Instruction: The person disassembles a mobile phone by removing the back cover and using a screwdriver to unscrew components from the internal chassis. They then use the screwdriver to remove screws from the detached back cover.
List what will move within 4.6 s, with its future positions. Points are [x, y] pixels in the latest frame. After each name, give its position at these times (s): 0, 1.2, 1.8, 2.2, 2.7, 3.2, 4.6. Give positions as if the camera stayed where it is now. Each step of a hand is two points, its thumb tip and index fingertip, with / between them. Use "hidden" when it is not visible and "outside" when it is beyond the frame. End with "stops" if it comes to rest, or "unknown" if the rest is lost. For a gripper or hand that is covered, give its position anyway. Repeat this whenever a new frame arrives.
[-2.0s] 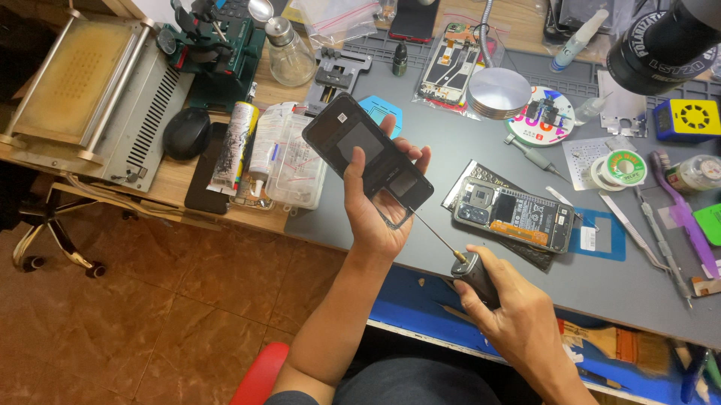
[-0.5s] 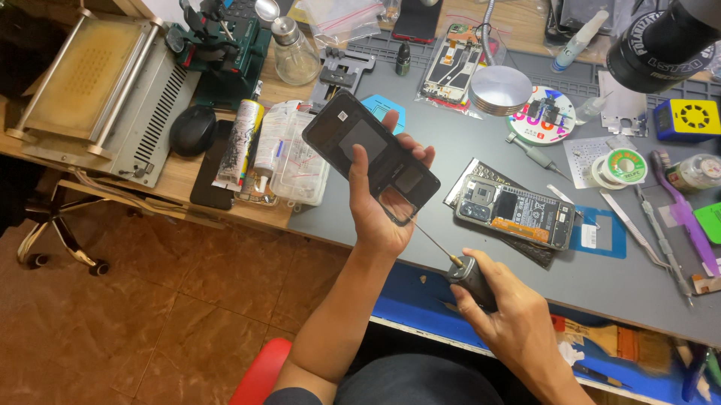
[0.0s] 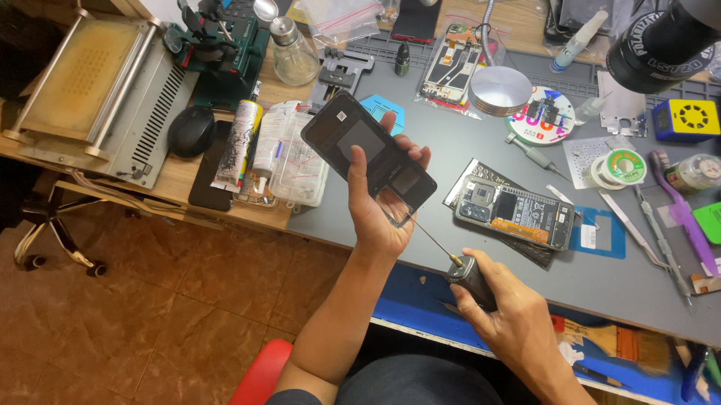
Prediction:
dark phone back cover: [368, 159] [368, 159] [357, 169] [393, 204] [381, 218] [361, 194] [379, 194]
dark electric rotary screwdriver with long bit: [470, 279] [459, 281] [462, 276] [496, 239] [478, 211] [484, 247] [479, 258]
left hand: [355, 149]/[390, 118] [344, 157]/[382, 119] [337, 163]/[354, 123] [386, 199]/[387, 160] [400, 223]/[417, 211] [361, 207]/[392, 178] [384, 208]/[407, 177]
right hand: [458, 291]/[465, 252] [446, 292]/[455, 253] [452, 284]/[457, 250] [459, 242]/[482, 224] [446, 219]/[465, 192] [475, 253]/[478, 221] [469, 270]/[473, 232]

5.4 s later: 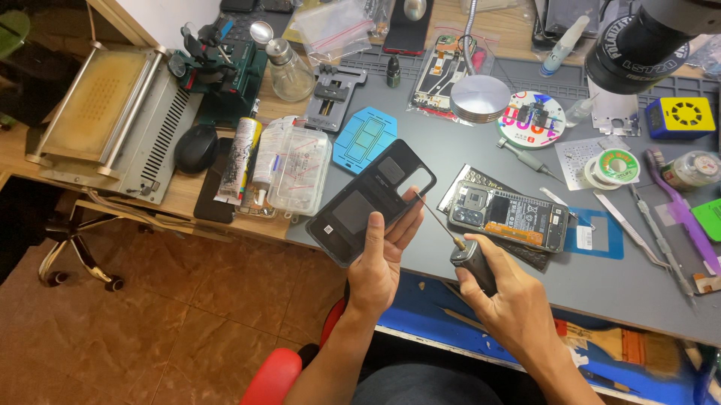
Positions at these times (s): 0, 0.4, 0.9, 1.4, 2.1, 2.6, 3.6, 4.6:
dark phone back cover: [371, 202] [372, 202] [376, 199] [379, 197] [381, 196] [378, 197] [383, 192] [380, 186]
left hand: [374, 215]/[401, 187] [375, 216]/[398, 185] [376, 213]/[402, 182] [377, 212]/[403, 180] [373, 211]/[410, 182] [373, 212]/[407, 181] [377, 208]/[413, 177] [367, 208]/[402, 192]
right hand: [462, 275]/[467, 238] [459, 276]/[463, 239] [454, 280]/[459, 241] [455, 278]/[460, 239] [448, 282]/[453, 243] [454, 279]/[458, 240] stops

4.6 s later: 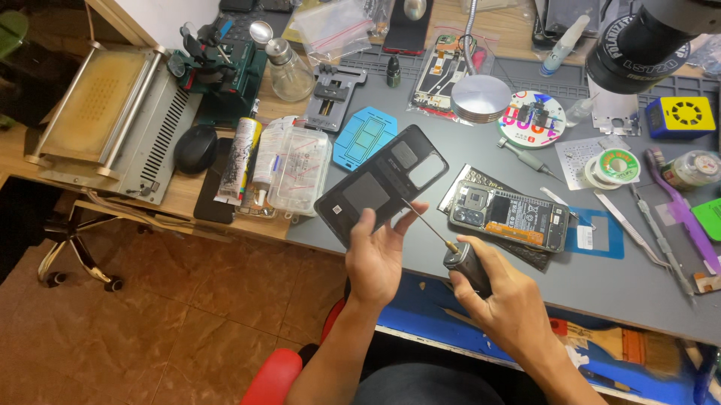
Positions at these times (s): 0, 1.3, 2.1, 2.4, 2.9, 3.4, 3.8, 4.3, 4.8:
dark phone back cover: [381, 187] [393, 175] [396, 173] [395, 172] [391, 170] [401, 173] [407, 171] [396, 167] [395, 166]
dark electric rotary screwdriver with long bit: [465, 264] [455, 270] [451, 273] [462, 267] [455, 277] stops
left hand: [368, 209]/[403, 193] [357, 216]/[382, 180] [358, 214]/[385, 179] [357, 214]/[380, 177] [357, 213]/[383, 176] [361, 215]/[389, 180] [364, 211]/[399, 178] [355, 210]/[385, 172] [355, 208]/[383, 172]
right hand: [454, 277]/[459, 238] [444, 283]/[449, 242] [441, 286]/[445, 247] [451, 279]/[457, 240] [445, 290]/[448, 250] [443, 286]/[446, 247] [437, 290]/[439, 247] [444, 289]/[447, 249] [443, 292]/[445, 249]

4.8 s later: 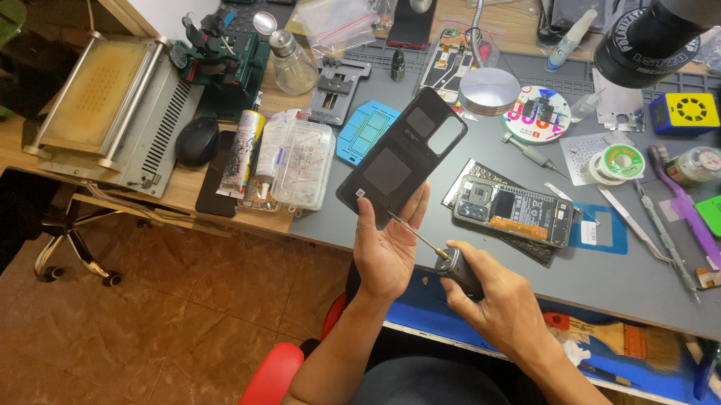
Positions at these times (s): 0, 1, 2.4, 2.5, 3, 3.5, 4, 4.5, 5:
dark phone back cover: [402, 158] [412, 148] [400, 184] stops
dark electric rotary screwdriver with long bit: [456, 271] [462, 262] [495, 266] [496, 272] [603, 271] [625, 266] [489, 286] [463, 317] [444, 306]
slim metal scalpel: [667, 239] [667, 239] [667, 239] [667, 239] [667, 239] [667, 239] [667, 239] [667, 239] [696, 204]
left hand: [361, 200]/[389, 164] [365, 187]/[399, 151] [375, 219]/[342, 187] [422, 244]/[410, 203] [526, 325]/[508, 357] [502, 297]/[525, 282] [467, 247]/[492, 254] [472, 235]/[495, 250] [470, 221]/[467, 222]
right hand: [448, 286]/[449, 243] [451, 277]/[451, 236] [477, 277]/[478, 241] [471, 291]/[482, 240] [587, 233]/[605, 240] [607, 237]/[625, 249] [453, 297]/[481, 272] [659, 223]/[657, 208] [687, 215]/[695, 203]

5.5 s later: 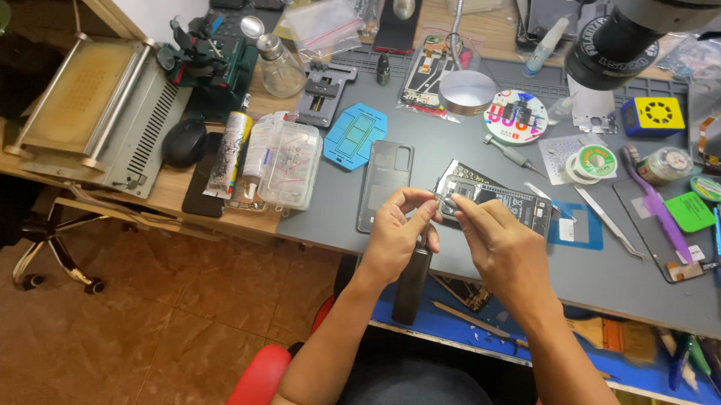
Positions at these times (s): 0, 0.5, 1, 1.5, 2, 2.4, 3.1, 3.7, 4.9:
slim metal scalpel: [453, 202] [438, 204] [443, 205] [436, 197] [435, 191] [430, 190] [434, 190] [437, 192] [419, 177]
left hand: [433, 200]/[434, 197] [437, 197]/[436, 196] [440, 193]/[439, 199] [433, 187]/[436, 193] [429, 184]/[433, 191] [424, 181]/[426, 189] [426, 189]/[427, 191] [421, 190]/[429, 188] [413, 188]/[419, 183]
right hand: [462, 215]/[454, 197] [463, 213]/[455, 196] [461, 211]/[454, 196] [453, 205]/[447, 190] [444, 200]/[444, 185] [439, 200]/[438, 183] [442, 200]/[440, 185] [453, 202]/[444, 184] [429, 186]/[424, 171]

